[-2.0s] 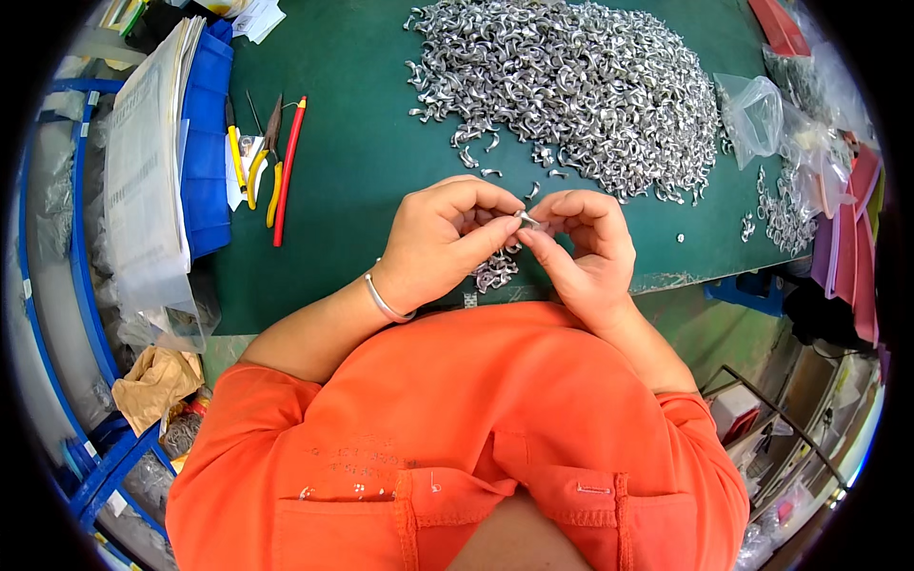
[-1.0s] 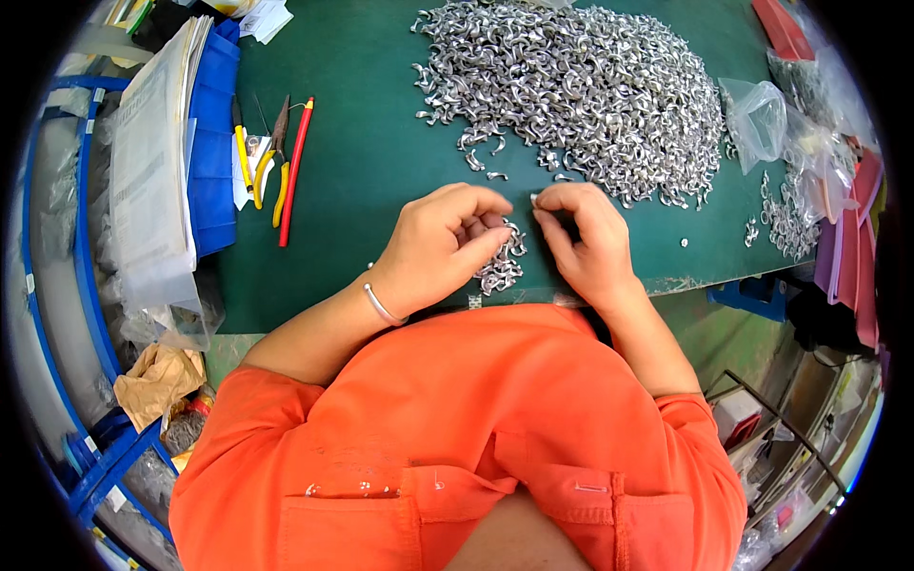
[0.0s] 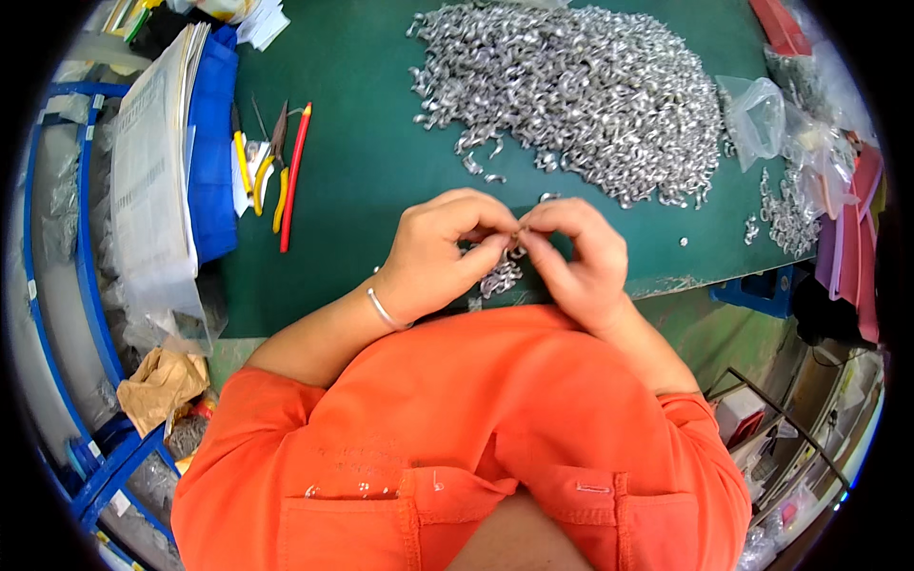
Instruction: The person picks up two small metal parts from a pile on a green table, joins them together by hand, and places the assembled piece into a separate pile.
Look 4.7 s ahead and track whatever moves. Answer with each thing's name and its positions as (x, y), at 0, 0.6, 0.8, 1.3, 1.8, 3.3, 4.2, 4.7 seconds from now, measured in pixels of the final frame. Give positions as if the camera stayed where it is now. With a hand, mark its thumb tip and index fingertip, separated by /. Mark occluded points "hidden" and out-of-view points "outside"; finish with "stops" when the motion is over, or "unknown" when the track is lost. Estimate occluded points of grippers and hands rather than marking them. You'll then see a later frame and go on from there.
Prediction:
small curved metal part: (547, 197) (547, 197) (537, 200) (513, 230) (503, 235) (502, 227) hidden hidden
left hand: (494, 237)/(507, 227) (478, 220)/(487, 204) (481, 220)/(487, 205) (506, 245)/(509, 220) (500, 235)/(501, 222) (491, 232)/(488, 219) (457, 216)/(455, 208) (455, 213)/(453, 203)
right hand: (524, 234)/(533, 223) (677, 138)/(680, 125) (554, 202)/(546, 188) (526, 232)/(543, 226) (515, 254)/(524, 250) (512, 240)/(536, 204) (712, 105)/(715, 92) (546, 205)/(518, 186)

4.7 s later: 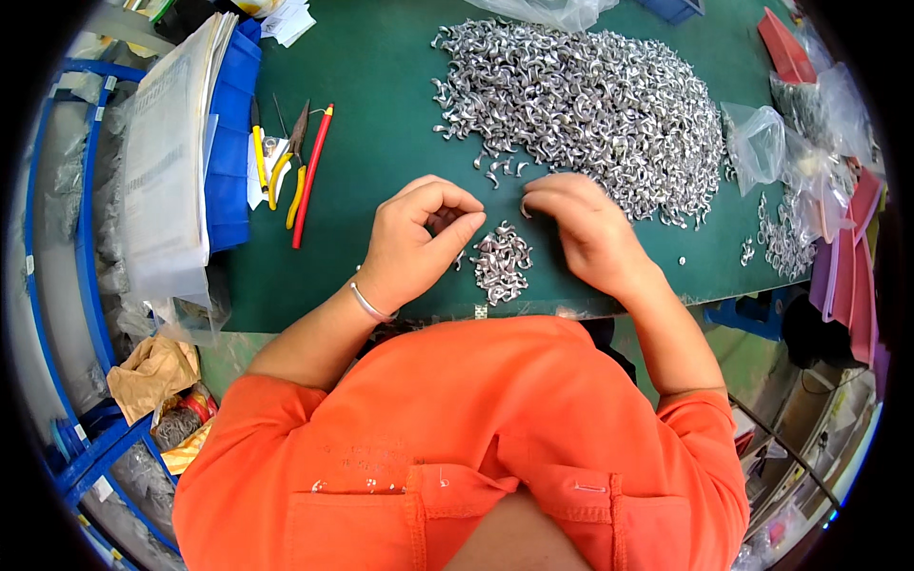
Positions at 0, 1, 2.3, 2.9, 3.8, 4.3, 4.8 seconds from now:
small curved metal part: (524, 207) (528, 230) (516, 234) (518, 234) hidden hidden hidden
small curved metal part: (493, 178) (493, 178) (493, 178) (493, 178) (490, 203) (496, 218) (493, 223)
left hand: (473, 220)/(473, 211) (511, 233)/(515, 211) (507, 236)/(510, 222) (505, 243)/(510, 229) (483, 218)/(482, 210) (487, 230)/(486, 216) (483, 234)/(485, 218)
right hand: (560, 219)/(535, 199) (534, 240)/(551, 239) (530, 244)/(547, 250) (530, 245)/(553, 247) (505, 208)/(514, 207) (529, 186)/(523, 174) (526, 214)/(531, 206)

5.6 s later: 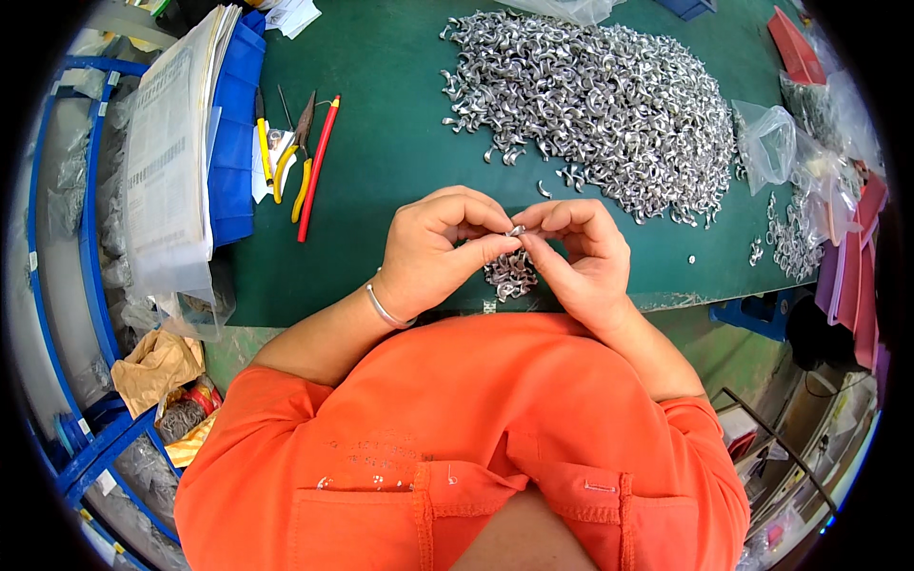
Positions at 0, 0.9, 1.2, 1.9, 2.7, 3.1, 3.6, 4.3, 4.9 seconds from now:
small curved metal part: (543, 188) (538, 189) (525, 215) (544, 210) hidden hidden hidden hidden hidden
small curved metal part: hidden hidden hidden hidden hidden (554, 178) (530, 218) (540, 222) (783, 147)
left hand: (501, 244)/(502, 229) (490, 225)/(492, 213) (515, 226)/(515, 202) (538, 244)/(543, 238) (490, 181)/(501, 158) (484, 194)/(494, 171) (522, 223)/(522, 211) (518, 234)/(520, 222) (503, 228)/(510, 220)
right hand: (525, 239)/(541, 224) (558, 201)/(559, 200) (540, 227)/(555, 225) (557, 229)/(555, 216) (531, 189)/(517, 169) (571, 197)/(567, 180) (542, 223)/(551, 210) (545, 233)/(562, 204) (781, 153)/(784, 150)

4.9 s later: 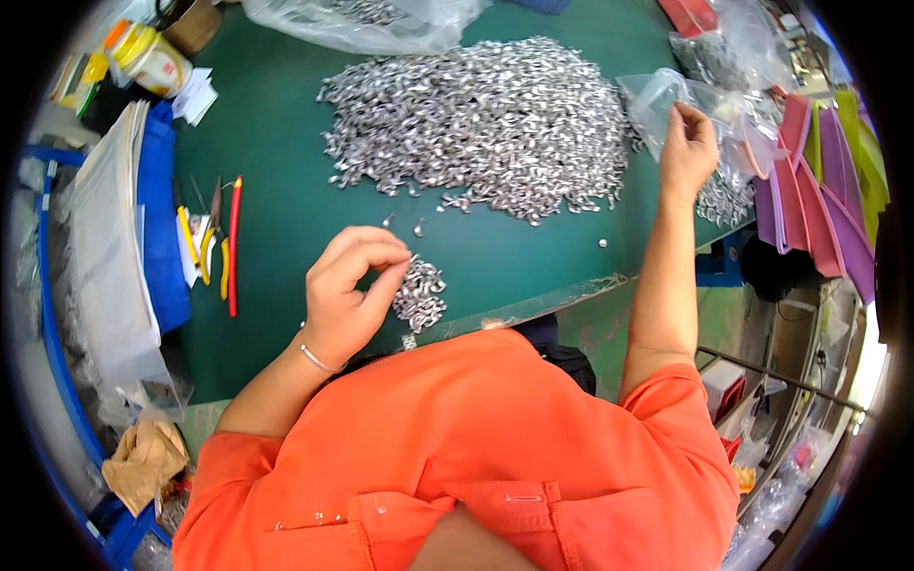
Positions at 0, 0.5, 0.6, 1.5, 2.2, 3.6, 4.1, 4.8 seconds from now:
small curved metal part: (418, 228) (423, 235) (423, 236) (420, 260) hidden hidden hidden hidden
small curved metal part: (388, 220) (388, 220) (388, 220) (388, 220) hidden (405, 264) hidden hidden
left hand: (400, 265)/(402, 257) (390, 255)/(391, 244) (395, 256)/(396, 243) (414, 268)/(417, 250) (391, 275)/(391, 259) (395, 265)/(398, 253) (378, 274)/(384, 267) (399, 256)/(399, 237)
right hand: (674, 110)/(677, 107) (434, 235)/(425, 229) (436, 234)/(432, 229) (432, 261)/(441, 261) (410, 221)/(399, 216) (418, 262)/(428, 256) (440, 228)/(412, 211) (436, 218)/(427, 210)

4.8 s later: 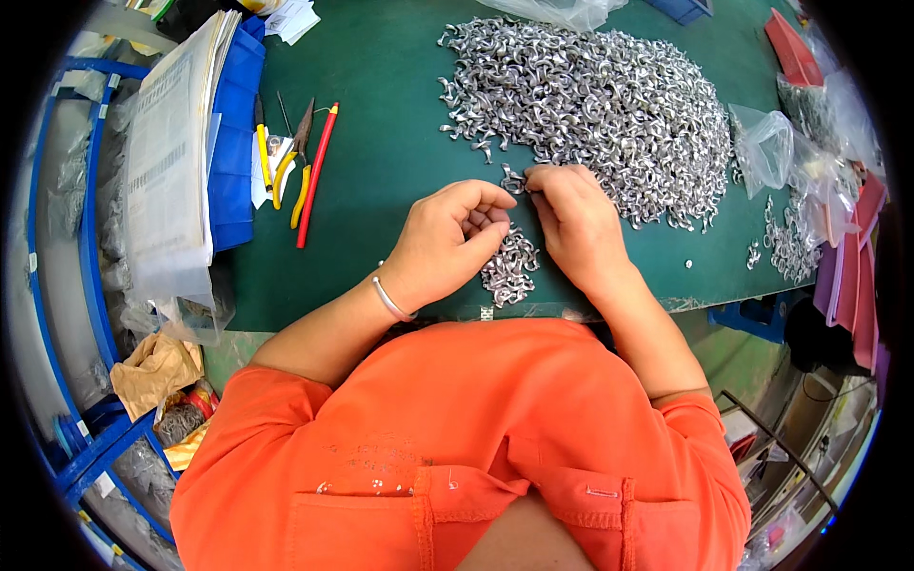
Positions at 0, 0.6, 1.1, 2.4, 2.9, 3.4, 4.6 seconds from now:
small curved metal part: (523, 184) (522, 215) (524, 227) hidden hidden hidden hidden
small curved metal part: hidden (516, 178) (516, 178) (525, 218) (529, 219) (535, 220) hidden
left hand: (500, 224)/(504, 204) (510, 222)/(515, 206) (516, 236)/(510, 210) (509, 224)/(513, 211) (511, 234)/(512, 209) (507, 236)/(509, 218) (508, 222)/(510, 208)
right hand: (545, 195)/(540, 185) (533, 230)/(553, 220) (534, 238)/(550, 241) (528, 229)/(550, 213) (535, 227)/(556, 215) (557, 223)/(569, 221) (525, 228)/(528, 225)

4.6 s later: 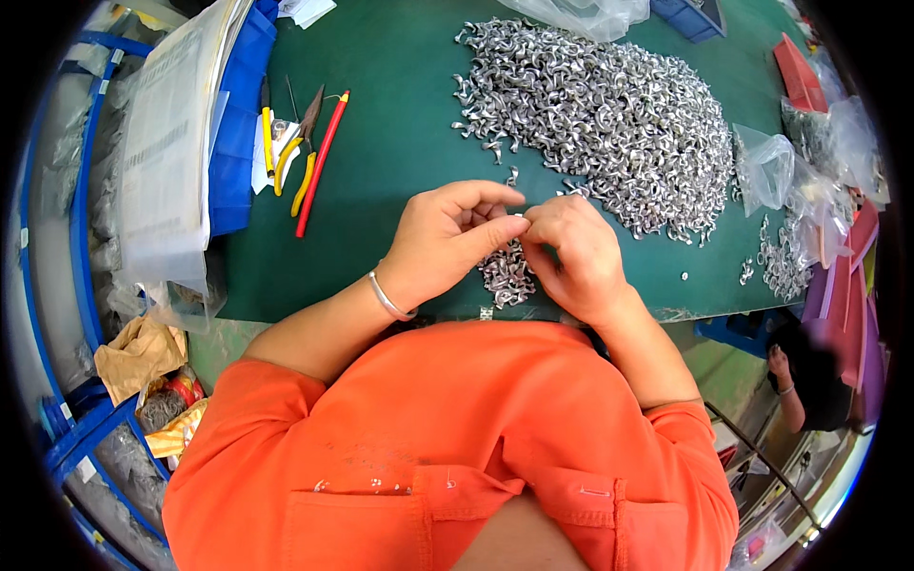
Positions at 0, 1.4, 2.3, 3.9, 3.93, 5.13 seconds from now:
small curved metal part: hidden (565, 190) (534, 198) hidden hidden hidden
left hand: (514, 224)/(516, 210) (487, 214)/(491, 199) (500, 224)/(503, 200) (497, 256)/(495, 246) (497, 254)/(495, 244) (497, 243)/(497, 235)
right hand: (530, 231)/(534, 228) (600, 187)/(589, 165) (540, 207)/(547, 191) (523, 209)/(524, 199) (521, 208)/(522, 198) (508, 168)/(508, 163)

